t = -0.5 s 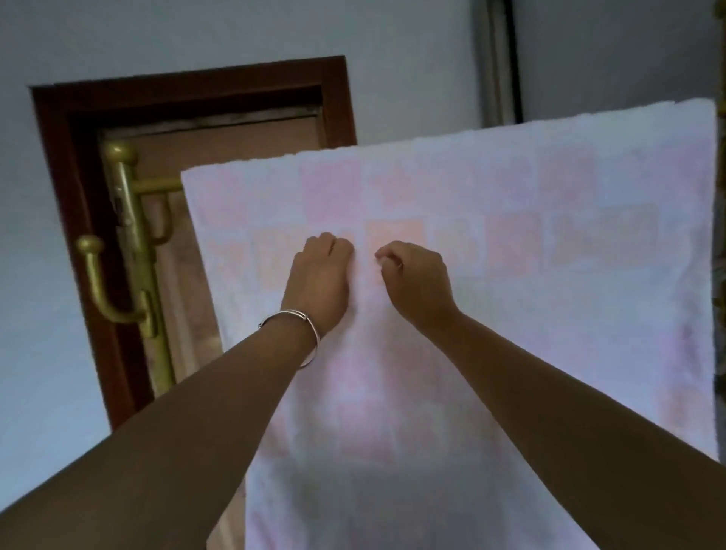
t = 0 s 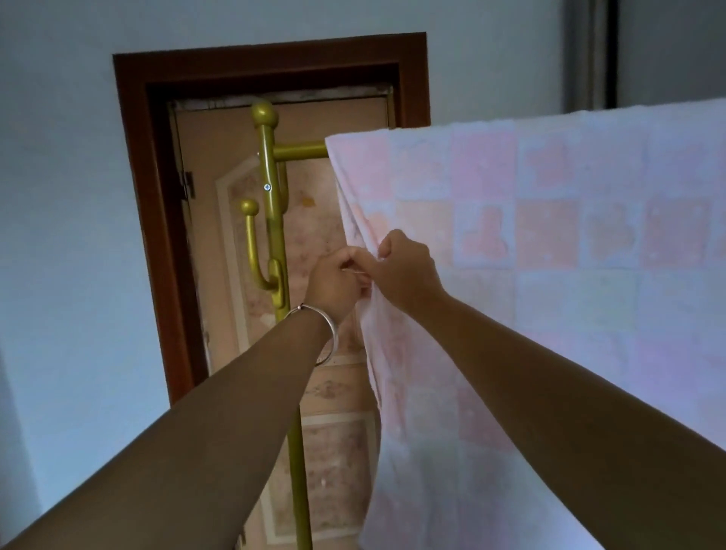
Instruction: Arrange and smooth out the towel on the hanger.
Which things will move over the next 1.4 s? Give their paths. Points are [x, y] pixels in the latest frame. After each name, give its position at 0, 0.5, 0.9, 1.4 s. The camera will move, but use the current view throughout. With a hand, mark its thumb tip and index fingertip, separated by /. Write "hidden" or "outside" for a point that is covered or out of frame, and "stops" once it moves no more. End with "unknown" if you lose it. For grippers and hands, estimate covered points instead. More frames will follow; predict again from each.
pink pastel checkered towel: [618, 323] [607, 325] [617, 339] [650, 353]
left hand: [345, 289]/[376, 270] [358, 279]/[358, 279] [349, 275]/[347, 271] [345, 277]/[334, 256]
right hand: [354, 246]/[376, 254] [365, 265]/[374, 270] [368, 290]/[368, 305] [393, 318]/[401, 329]

